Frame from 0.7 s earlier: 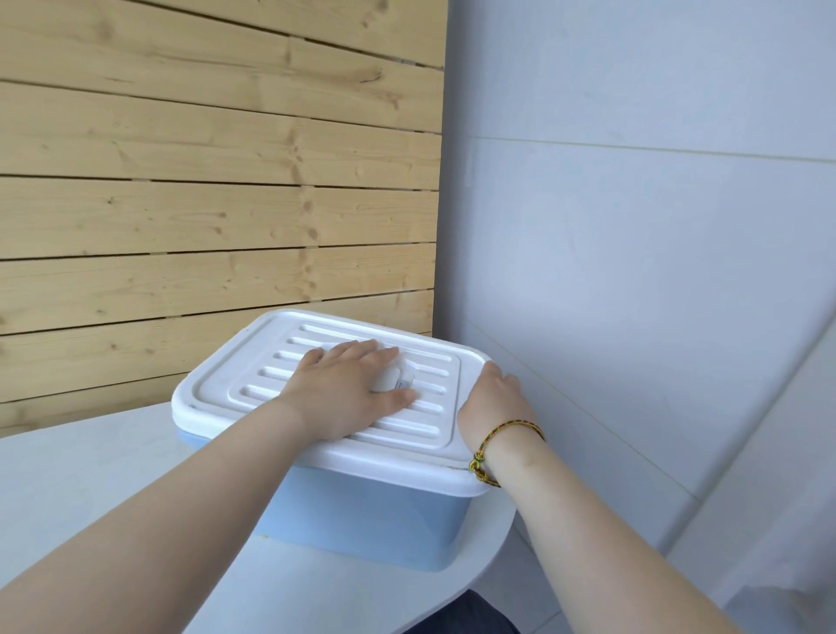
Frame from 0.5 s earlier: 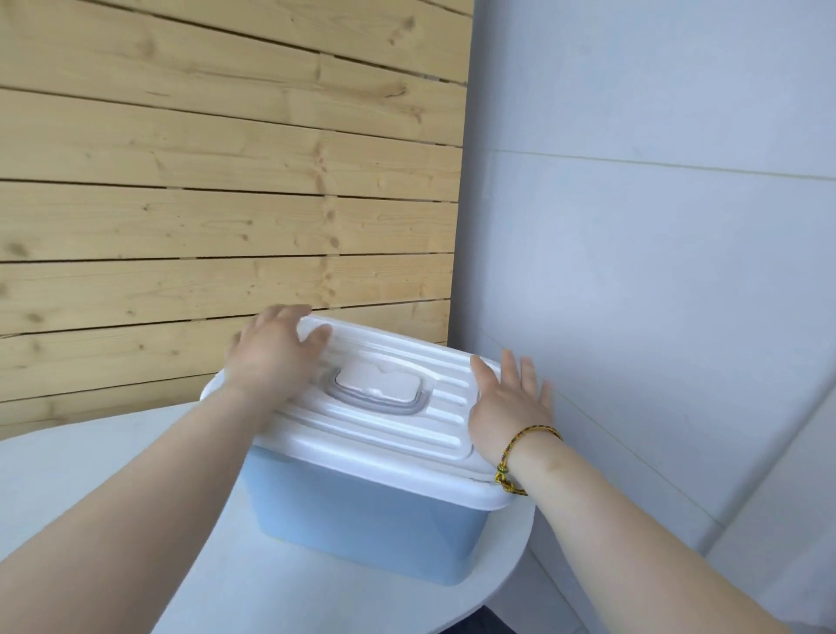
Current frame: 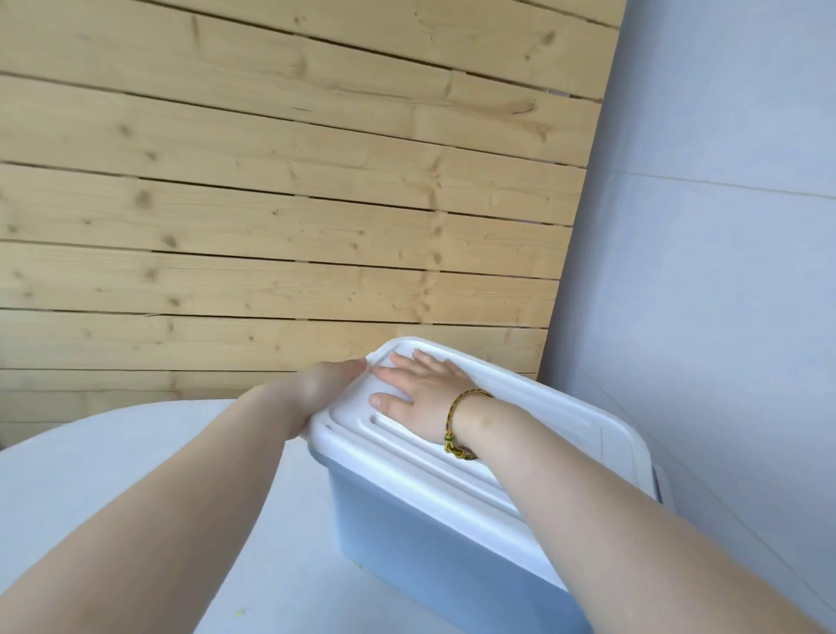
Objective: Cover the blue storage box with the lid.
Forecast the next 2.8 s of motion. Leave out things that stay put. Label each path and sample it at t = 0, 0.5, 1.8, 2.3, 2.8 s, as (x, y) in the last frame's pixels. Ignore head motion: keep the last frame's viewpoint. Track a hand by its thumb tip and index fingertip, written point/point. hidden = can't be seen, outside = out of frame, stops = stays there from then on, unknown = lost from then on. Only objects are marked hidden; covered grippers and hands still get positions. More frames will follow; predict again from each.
white ribbed plastic lid: (470, 438) (469, 450) (476, 440) (521, 408) (509, 380)
blue plastic storage box: (438, 562) (438, 562) (438, 562) (445, 523) (475, 537)
left hand: (365, 359)/(378, 394) (372, 371)/(353, 388) (371, 368)/(366, 396) (467, 326)/(458, 339) (452, 303)/(457, 311)
right hand: (368, 395)/(366, 363) (367, 397)/(362, 364) (392, 389)/(387, 353) (540, 376)/(568, 377) (534, 351)/(565, 346)

